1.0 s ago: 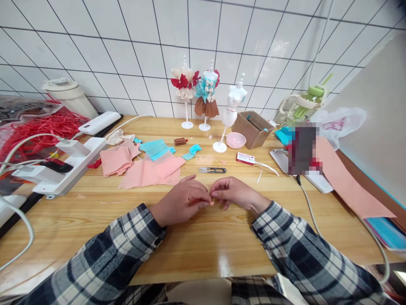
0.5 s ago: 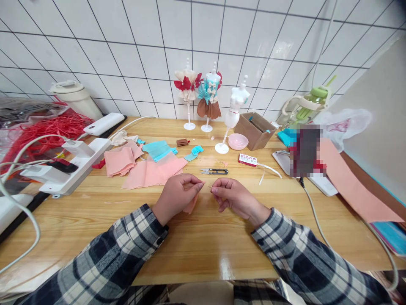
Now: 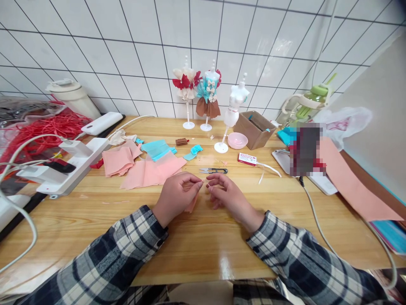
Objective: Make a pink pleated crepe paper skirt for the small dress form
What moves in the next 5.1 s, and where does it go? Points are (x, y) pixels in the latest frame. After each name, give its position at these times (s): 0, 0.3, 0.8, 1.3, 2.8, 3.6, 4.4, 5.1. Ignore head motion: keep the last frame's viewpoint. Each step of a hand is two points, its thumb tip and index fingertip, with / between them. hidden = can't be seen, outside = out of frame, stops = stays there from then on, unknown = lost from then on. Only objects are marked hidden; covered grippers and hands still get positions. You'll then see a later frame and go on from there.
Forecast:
pink pleated crepe paper skirt piece: (193, 202) (193, 202) (192, 203) (192, 204) (193, 204) (189, 198) (196, 201) (188, 190)
left hand: (202, 183)/(201, 186) (202, 183)/(201, 186) (204, 184)/(203, 187) (205, 185)/(203, 188) (206, 184)/(203, 188) (200, 180)/(201, 182) (199, 199)/(205, 203) (200, 183)/(200, 185)
right hand: (207, 189)/(208, 181) (210, 187)/(206, 182) (211, 187)/(209, 186) (208, 189)/(206, 174) (211, 189)/(203, 184) (208, 188)/(207, 181) (208, 195)/(207, 192) (209, 184)/(204, 186)

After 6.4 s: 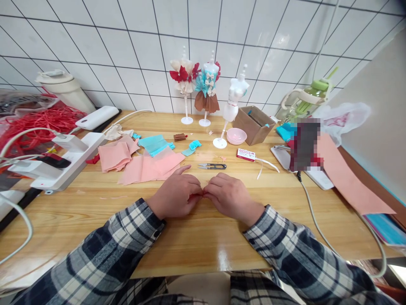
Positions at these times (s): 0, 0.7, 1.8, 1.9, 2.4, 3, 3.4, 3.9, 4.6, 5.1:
pink pleated crepe paper skirt piece: (197, 196) (186, 203) (182, 206) (182, 206) (193, 206) (205, 184) (207, 192) (209, 200) (205, 184) (198, 193)
left hand: (197, 195)/(202, 200) (204, 187)/(203, 191) (205, 193)/(205, 195) (205, 194)/(205, 196) (207, 188)/(212, 192) (208, 188)/(206, 184) (210, 192)/(209, 189) (208, 197)/(205, 201) (196, 170)/(196, 174) (198, 173)/(197, 178)
right hand: (205, 194)/(206, 196) (206, 187)/(205, 187) (205, 199)/(204, 189) (205, 198)/(206, 193) (207, 187)/(207, 186) (210, 182)/(209, 168) (208, 182)/(209, 174) (211, 183)/(210, 185) (215, 173)/(208, 171) (223, 179)/(212, 168)

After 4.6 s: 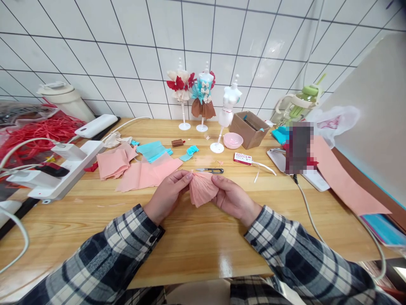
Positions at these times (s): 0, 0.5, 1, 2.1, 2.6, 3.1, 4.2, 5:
pink pleated crepe paper skirt piece: (202, 189) (196, 199) (200, 205) (202, 205) (205, 206) (203, 195) (196, 184) (203, 188)
left hand: (193, 175)/(194, 180) (195, 178)/(195, 183) (204, 188)/(199, 193) (204, 192)/(202, 194) (204, 191)/(201, 196) (205, 194)/(202, 192) (202, 204)/(201, 191) (199, 189)/(200, 190)
right hand: (212, 178)/(205, 176) (220, 183)/(209, 173) (210, 179)/(208, 184) (207, 186)/(205, 184) (206, 190)/(204, 183) (205, 189)/(206, 180) (272, 154)/(269, 154) (228, 182)/(223, 169)

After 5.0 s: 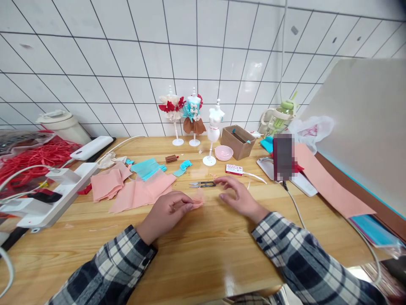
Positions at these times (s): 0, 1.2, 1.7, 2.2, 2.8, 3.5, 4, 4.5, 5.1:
pink pleated crepe paper skirt piece: (196, 203) (201, 204) (204, 177) (197, 158) (197, 162) (199, 163) (200, 164) (192, 158) (192, 156)
small white dress form: (214, 132) (203, 140) (191, 141) (203, 140) (198, 140) (201, 141) (201, 143) (193, 135) (192, 132)
left hand: (192, 205)/(194, 205) (205, 162)/(205, 163) (175, 154)/(172, 141) (200, 139)/(201, 134) (199, 141)/(199, 134) (203, 142)/(204, 139) (207, 151)/(204, 141) (195, 140)/(193, 133) (192, 138)/(189, 130)
right hand: (220, 195)/(215, 182) (206, 200)/(203, 200) (209, 158)/(207, 157) (201, 149)/(201, 148) (201, 153)/(208, 153) (202, 152)/(209, 152) (201, 152)/(209, 152) (204, 154)/(207, 152) (206, 154)/(203, 146)

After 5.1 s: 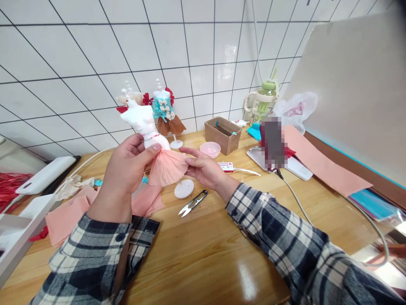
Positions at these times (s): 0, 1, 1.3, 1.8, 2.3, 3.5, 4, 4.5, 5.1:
pink pleated crepe paper skirt piece: (167, 167) (161, 166) (160, 164) (173, 169) (180, 172) (187, 159) stops
small white dress form: (154, 140) (145, 140) (144, 139) (167, 147) (170, 145) (185, 141) stops
black thread snips: (193, 203) (193, 203) (193, 203) (188, 209) (198, 208) (194, 206) (194, 204) (201, 202) (204, 191)
flat pink crepe paper sheet: (147, 199) (147, 199) (147, 199) (147, 199) (147, 199) (147, 199) (147, 199) (146, 200) (181, 207)
left hand: (161, 145)/(157, 136) (158, 146)/(150, 133) (150, 139)/(149, 132) (170, 146)/(171, 137) (167, 143)/(169, 134) (184, 142)/(176, 131) (149, 182)/(141, 173) (144, 207)/(143, 201) (163, 223)/(175, 219)
right hand: (184, 160)/(181, 151) (180, 172)/(177, 156) (191, 172)/(186, 157) (200, 214)/(190, 211) (199, 188)/(192, 186) (196, 204)/(197, 204) (199, 205)/(194, 202) (202, 202)/(197, 201) (209, 190)/(205, 191)

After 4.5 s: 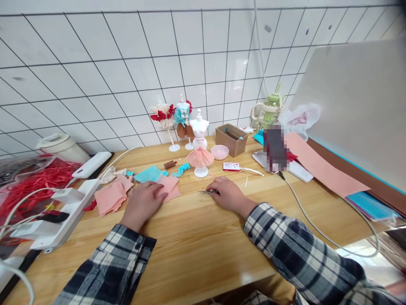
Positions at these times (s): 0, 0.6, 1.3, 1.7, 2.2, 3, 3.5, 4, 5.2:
black thread snips: (211, 191) (213, 184) (225, 180) (241, 175) stops
flat pink crepe paper sheet: (167, 187) (196, 192) (168, 178) (191, 186) (198, 190) (198, 195) (200, 192) stops
left hand: (165, 192)/(164, 189) (182, 203)/(191, 201) (163, 180)/(161, 180) (182, 193)/(184, 192) (188, 200)/(194, 201) (193, 214)/(201, 200) (197, 207)/(198, 210) (200, 212)/(200, 207) (194, 202)/(196, 193)
right hand: (212, 193)/(208, 192) (218, 183)/(214, 185) (204, 202)/(201, 194) (214, 182)/(210, 178) (203, 200)/(202, 184) (213, 200)/(209, 203) (211, 202)/(205, 199) (212, 195)/(207, 195) (213, 198)/(205, 194)

